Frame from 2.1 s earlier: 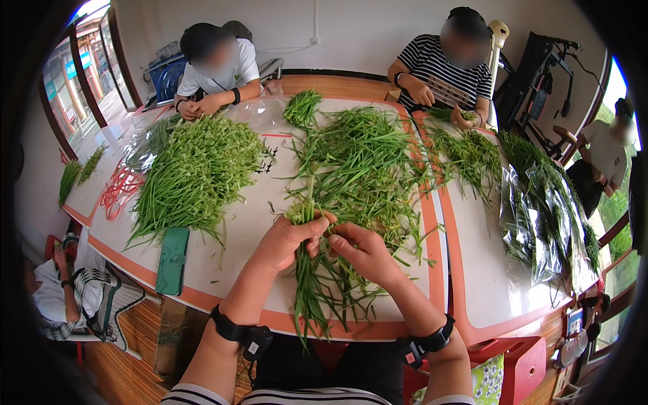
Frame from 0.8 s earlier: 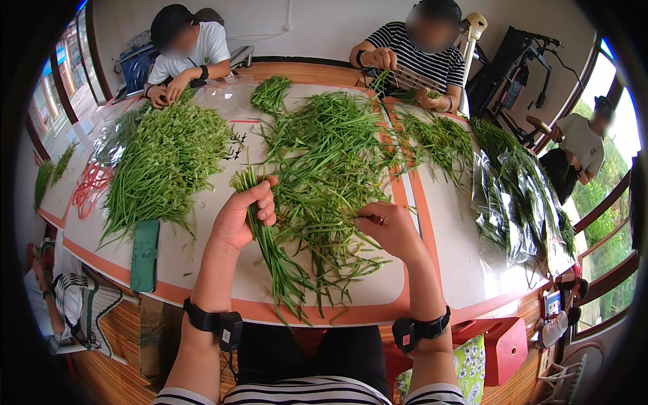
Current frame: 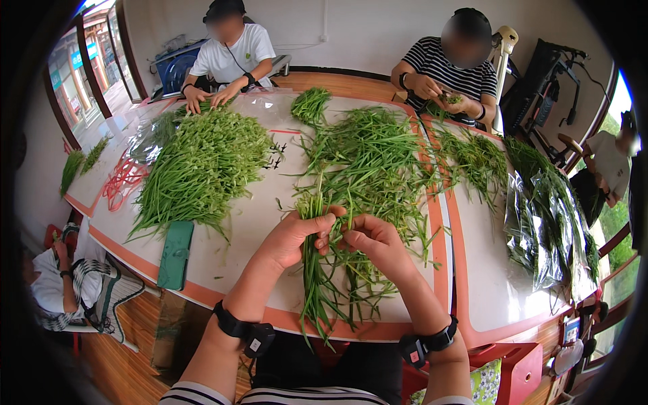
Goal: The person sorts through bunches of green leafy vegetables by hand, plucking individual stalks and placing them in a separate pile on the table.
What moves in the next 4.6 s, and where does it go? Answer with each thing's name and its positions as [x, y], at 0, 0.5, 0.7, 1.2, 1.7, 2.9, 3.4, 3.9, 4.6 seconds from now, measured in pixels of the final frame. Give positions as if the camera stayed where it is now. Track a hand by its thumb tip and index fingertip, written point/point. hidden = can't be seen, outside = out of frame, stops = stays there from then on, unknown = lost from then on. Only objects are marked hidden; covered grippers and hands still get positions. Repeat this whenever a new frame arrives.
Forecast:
bunch of green stalks: [312, 253] [308, 243] [302, 235] [303, 243] [303, 244] [302, 245] [303, 245] [301, 250] [307, 256]
loose heap of green leaves: [370, 223] [370, 223] [370, 223] [370, 223] [370, 223] [370, 223] [359, 232] [361, 239] [361, 239]
left hand: [331, 216]/[340, 215] [304, 193]/[317, 197] [288, 182]/[297, 185] [299, 190]/[309, 190] [303, 193]/[312, 194] [305, 197]/[313, 198] [306, 197]/[314, 199] [305, 198]/[317, 201] [316, 210]/[330, 211]
right hand: [351, 232]/[345, 233] [348, 248]/[345, 245] [368, 250]/[364, 247] [405, 258]/[410, 254] [422, 240]/[419, 237] [434, 180]/[453, 176] [372, 205]/[372, 201] [398, 217]/[400, 217] [397, 197]/[383, 205]

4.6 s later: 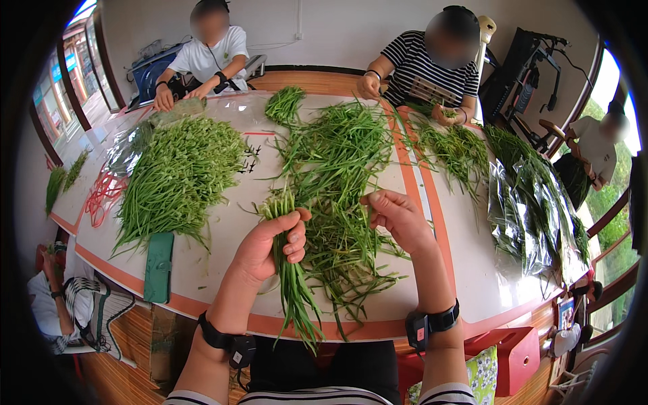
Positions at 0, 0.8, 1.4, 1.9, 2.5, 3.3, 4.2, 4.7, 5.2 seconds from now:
bunch of green stalks: [287, 261] [291, 256] [280, 245] [280, 256] [283, 257] [284, 257] [283, 252] [285, 256] [271, 251]
left hand: [292, 213]/[306, 214] [293, 206]/[304, 207] [253, 188]/[266, 190] [274, 202]/[290, 209] [283, 203]/[295, 209] [286, 206]/[300, 209] [276, 198]/[287, 203] [288, 206]/[298, 210] [267, 196]/[278, 198]
right hand: [375, 195]/[362, 203] [324, 246]/[326, 255] [352, 247]/[354, 261] [356, 227]/[361, 221] [373, 207]/[370, 209] [375, 208]/[379, 209] [381, 206]/[384, 206] [371, 216]/[375, 214] [382, 223]/[382, 223]

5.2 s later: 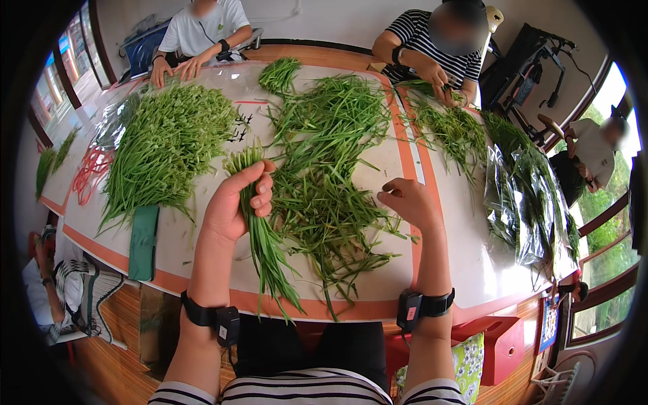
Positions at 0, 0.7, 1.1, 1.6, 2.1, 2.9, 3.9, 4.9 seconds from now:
bunch of green stalks: [259, 223] [234, 215] [241, 215] [246, 218] [243, 223] [252, 220] [269, 232] [246, 215]
loose heap of green leaves: [326, 218] [329, 225] [325, 228] [332, 229] [324, 250] stops
left hand: [257, 163]/[269, 166] [219, 149]/[231, 146] [230, 150]/[242, 148] [236, 152]/[246, 152] [237, 156]/[251, 156] [253, 159]/[267, 162] [294, 184]/[302, 188] [238, 154]/[252, 153]
right hand: [377, 198]/[376, 198] [393, 220]/[397, 213] [374, 244]/[375, 226] [334, 253]/[339, 238] [339, 228]/[345, 212] [326, 207]/[329, 202] [300, 211]/[304, 202] [342, 203]/[343, 190]

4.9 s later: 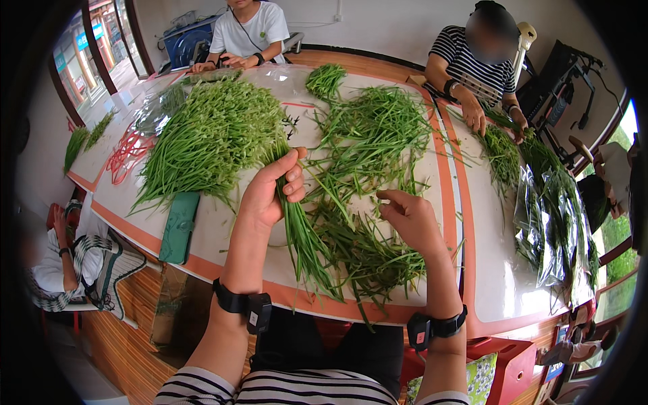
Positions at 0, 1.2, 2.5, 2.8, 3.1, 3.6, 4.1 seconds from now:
bunch of green stalks: [292, 211] [296, 207] [312, 229] [312, 226] [311, 225] [323, 231] [298, 207]
left hand: [290, 152]/[302, 153] [291, 151]/[302, 150] [347, 195]/[347, 195] [342, 186]/[343, 189] [338, 182]/[342, 187] [351, 196]/[357, 194] [285, 151]/[297, 152]
right hand: [383, 209]/[383, 197] [361, 202]/[365, 197] [376, 189]/[364, 184] [370, 205]/[361, 195] [367, 227]/[362, 219] [351, 206]/[350, 205] [375, 209]/[375, 215]

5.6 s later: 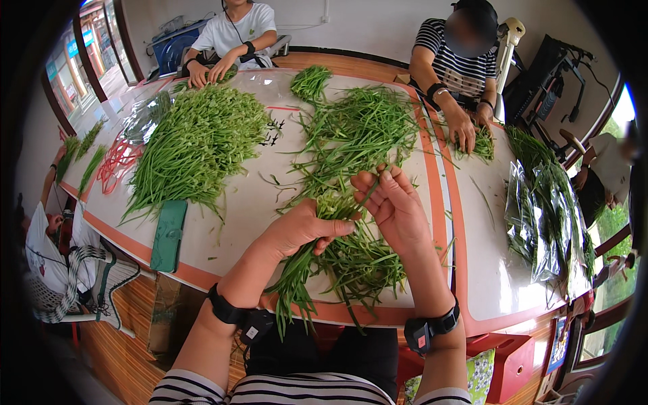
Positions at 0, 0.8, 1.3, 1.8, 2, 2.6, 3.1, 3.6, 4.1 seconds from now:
bunch of green stalks: [302, 258] [301, 233] [306, 232] [174, 136] [104, 85] [177, 128] hidden hidden hidden
left hand: [354, 225]/[352, 223] [326, 187]/[331, 197] [325, 184]/[334, 192] [160, 72]/[178, 78] [127, 43]/[125, 59] [197, 104]/[183, 108] [184, 95]/[181, 107] [172, 92]/[169, 87] [310, 232]/[321, 237]
right hand: [388, 174]/[380, 171] [349, 203]/[352, 199] [334, 221]/[338, 225] [344, 207]/[350, 209] [337, 213]/[345, 213] [346, 219]/[355, 220] [344, 221]/[353, 222] [357, 205]/[364, 209] [338, 234]/[341, 229]

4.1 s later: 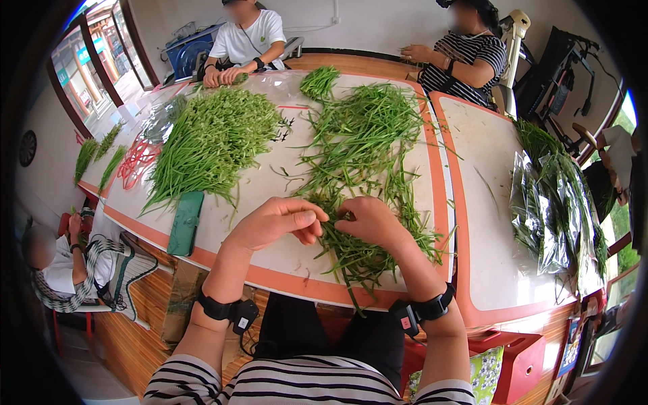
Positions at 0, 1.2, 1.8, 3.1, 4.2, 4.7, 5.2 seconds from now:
single thin green stalk: hidden [328, 188] [320, 207] [319, 196] [277, 169] [291, 169] [291, 164]
left hand: [312, 214]/[323, 221] [315, 164]/[325, 169] [334, 184]/[341, 186] [330, 178]/[336, 182] [280, 147]/[289, 148] [289, 161]/[305, 160] [295, 155]/[312, 155]
right hand: [342, 221]/[346, 217] [343, 212]/[349, 207] [344, 199]/[340, 202] [354, 196]/[346, 188] [351, 207]/[353, 207] [347, 207]/[351, 200] [349, 200]/[354, 198]

